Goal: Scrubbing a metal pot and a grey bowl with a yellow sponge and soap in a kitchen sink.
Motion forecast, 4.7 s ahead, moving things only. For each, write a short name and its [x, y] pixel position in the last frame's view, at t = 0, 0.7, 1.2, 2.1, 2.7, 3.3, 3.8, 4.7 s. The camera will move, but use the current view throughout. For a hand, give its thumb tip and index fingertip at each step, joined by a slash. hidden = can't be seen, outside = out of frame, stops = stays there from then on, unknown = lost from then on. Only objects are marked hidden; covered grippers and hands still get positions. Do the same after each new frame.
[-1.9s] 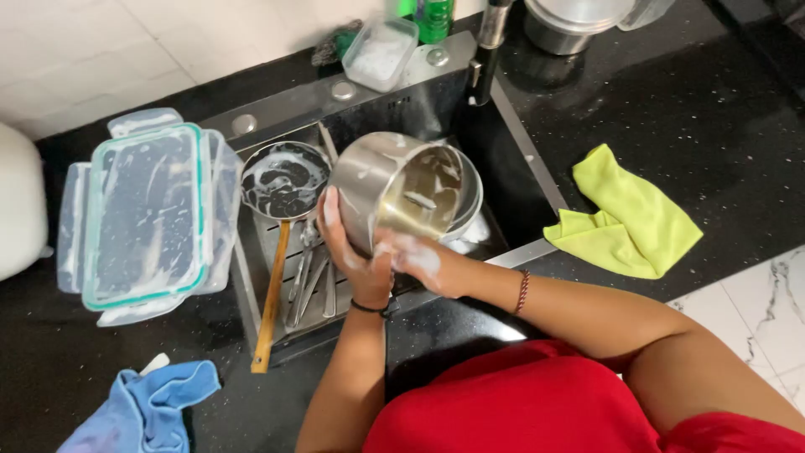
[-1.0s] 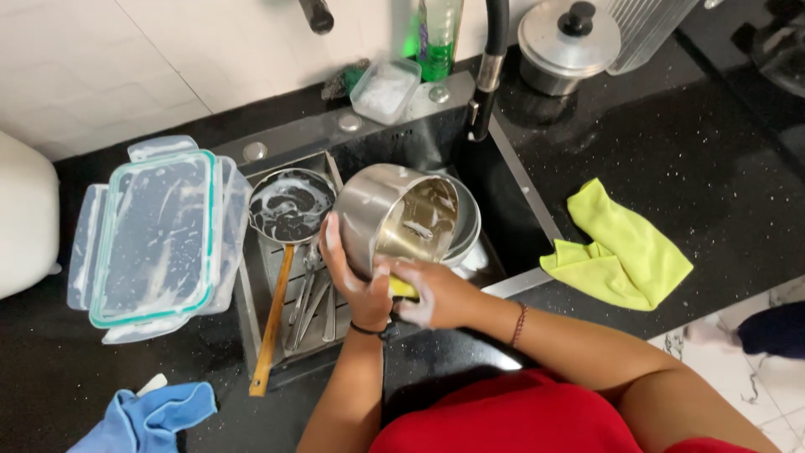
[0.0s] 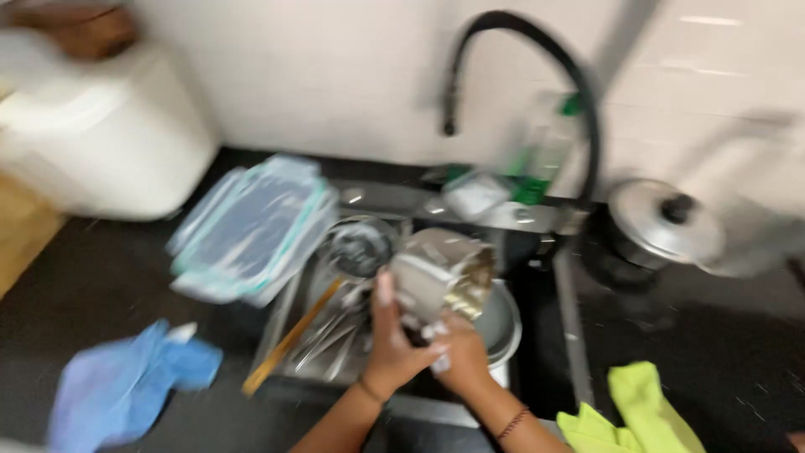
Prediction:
stainless steel pot: [440, 277] [173, 307] outside outside outside outside outside outside
yellow sponge: [453, 306] [223, 333] outside outside outside outside outside outside
left hand: [446, 346]/[382, 278] [206, 380]/[86, 355] outside outside outside outside outside outside
right hand: [432, 351]/[430, 339] [247, 382]/[217, 359] outside outside outside outside outside outside

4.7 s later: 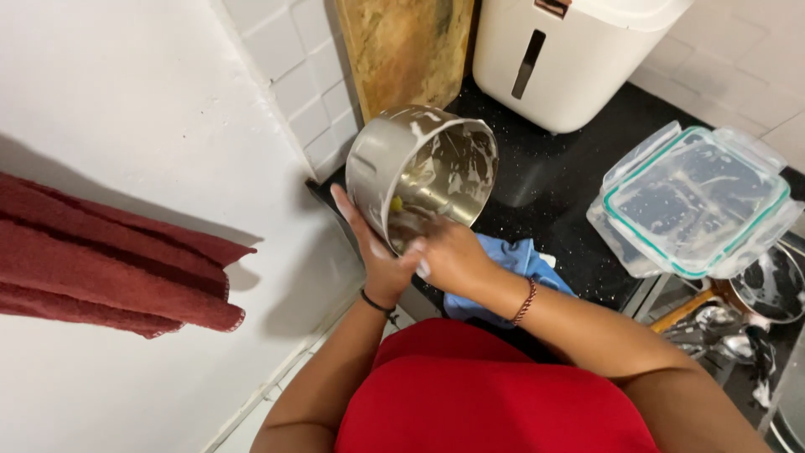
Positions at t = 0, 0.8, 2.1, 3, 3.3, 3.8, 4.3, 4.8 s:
stainless steel pot: [421, 176] [446, 206] outside outside outside outside outside outside
yellow sponge: [399, 205] [457, 200] hidden hidden outside outside outside outside
left hand: [426, 243]/[334, 187] [428, 254]/[380, 184] outside outside outside outside outside outside
right hand: [420, 251]/[407, 240] [454, 248]/[448, 226] outside outside outside outside outside outside

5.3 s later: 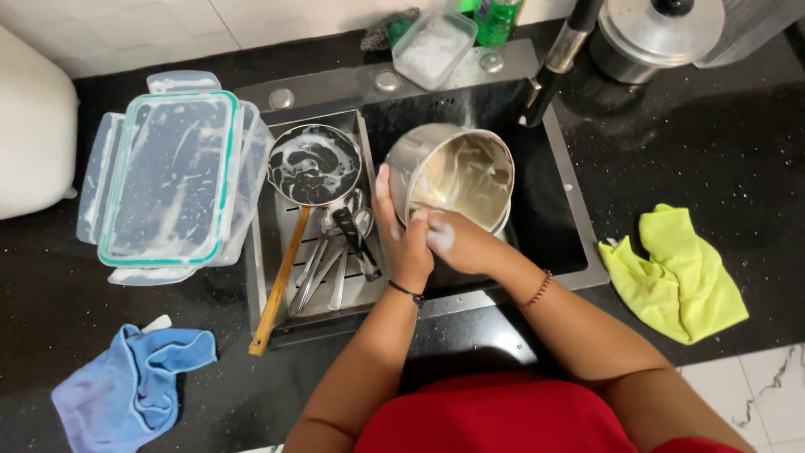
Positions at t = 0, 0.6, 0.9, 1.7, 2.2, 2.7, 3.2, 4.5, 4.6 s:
stainless steel pot: [450, 180] [451, 192] [458, 201] [459, 196] [448, 192] [450, 203] [448, 180] stops
yellow sponge: [434, 214] [441, 259] [439, 262] [436, 259] [434, 256] [443, 241] hidden [438, 212] [432, 208]
left hand: [420, 212]/[386, 171] [424, 219]/[392, 174] [437, 221]/[407, 176] [432, 226]/[389, 175] [418, 227]/[382, 173] [432, 223]/[395, 174] [451, 228]/[372, 181] [447, 223]/[381, 174] [445, 223]/[376, 173]
right hand: [420, 237]/[414, 232] [441, 274]/[430, 245] [441, 281]/[430, 245] [427, 258]/[430, 244] [430, 273]/[419, 234] [450, 272]/[437, 238] [432, 252]/[437, 237] [454, 253]/[442, 235] [440, 250]/[436, 238]

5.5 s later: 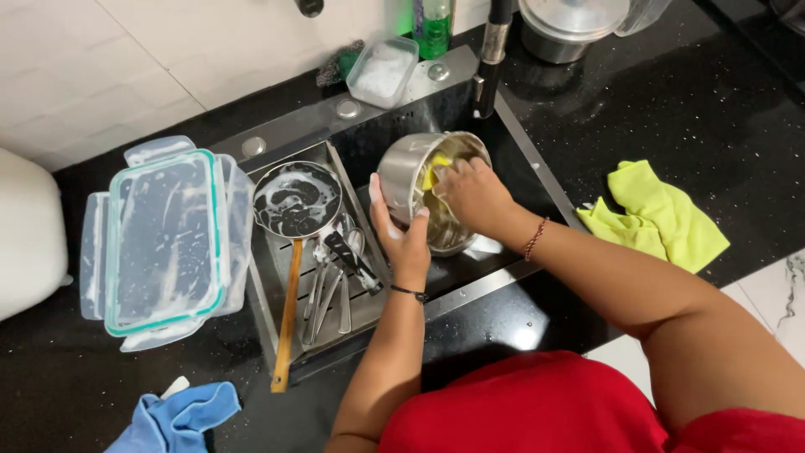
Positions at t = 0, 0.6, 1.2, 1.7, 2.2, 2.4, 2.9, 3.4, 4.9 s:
stainless steel pot: [434, 189] [436, 186] [423, 179] [429, 186] [450, 181] [462, 221] [485, 239] [432, 195] [438, 212]
yellow sponge: [435, 171] [403, 182] [420, 236] [427, 230] [454, 239] [474, 237] [478, 187] [418, 180] [422, 195]
left hand: [421, 212]/[377, 176] [406, 211]/[377, 179] [401, 212]/[361, 180] [404, 207]/[367, 173] [405, 202]/[385, 182] [414, 209]/[390, 175] [437, 229]/[421, 243] [381, 200]/[392, 217] [409, 200]/[412, 214]
right hand: [451, 201]/[443, 192] [412, 191]/[406, 160] [402, 220]/[398, 221] [456, 226]/[460, 214] [462, 251]/[446, 232] [484, 264]/[480, 245] [483, 234]/[474, 218] [432, 207]/[415, 188] [417, 217]/[406, 182]

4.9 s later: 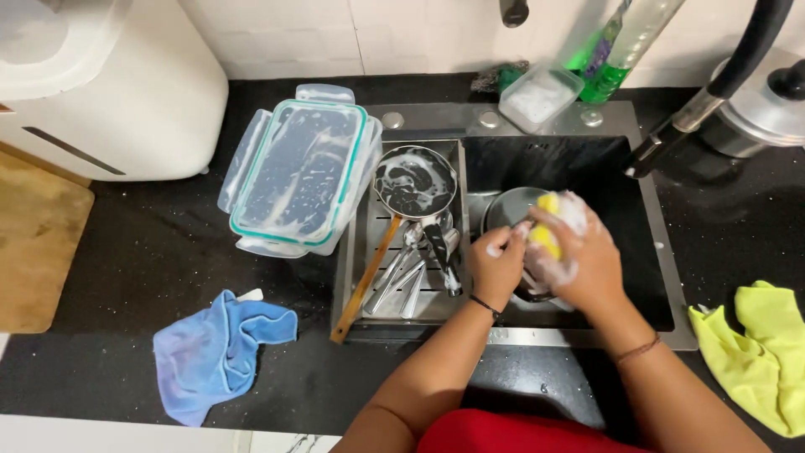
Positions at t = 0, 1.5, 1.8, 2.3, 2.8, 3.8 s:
stainless steel pot: [548, 249] [558, 248] [565, 251] [561, 245] [549, 243] [569, 263]
yellow sponge: [545, 226] [589, 228] [598, 210] [574, 230] [552, 239] [588, 214]
left hand: [524, 227]/[521, 241] [523, 222]/[516, 253] [528, 226]/[519, 253] [520, 225]/[511, 249] [510, 222]/[507, 250] [539, 235]/[526, 252]
right hand: [530, 246]/[534, 208] [590, 235]/[607, 201] [585, 219]/[585, 199] [553, 244]/[561, 210] [533, 249]/[544, 210] [573, 240]/[573, 217]

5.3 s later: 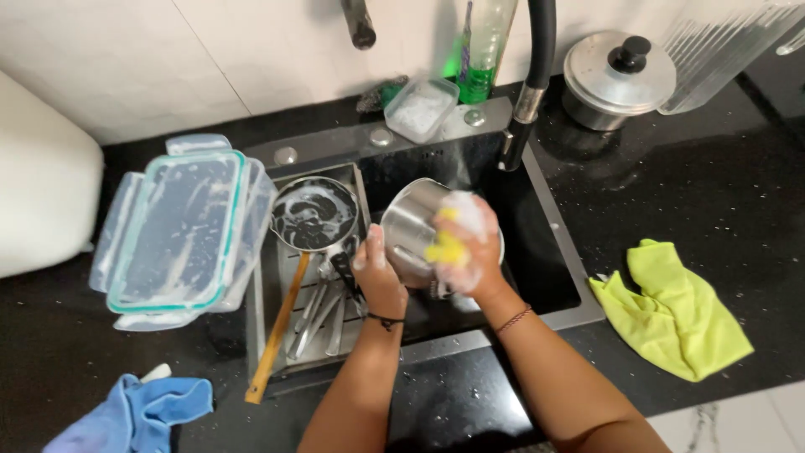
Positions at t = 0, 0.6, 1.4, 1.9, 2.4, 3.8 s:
stainless steel pot: [428, 233] [407, 225] [439, 243] [448, 249] [447, 261] [449, 243]
yellow sponge: [445, 242] [467, 208] [427, 250] [447, 235] [471, 219] [466, 210]
left hand: [373, 230]/[391, 231] [348, 237]/[368, 226] [398, 236]/[406, 260] [416, 237]/[410, 265] [414, 240]/[404, 268] [442, 245]/[430, 262]
right hand: [438, 260]/[446, 216] [466, 221]/[463, 187] [419, 266]/[414, 239] [423, 246]/[442, 225] [454, 231]/[455, 219] [450, 215]/[458, 187]

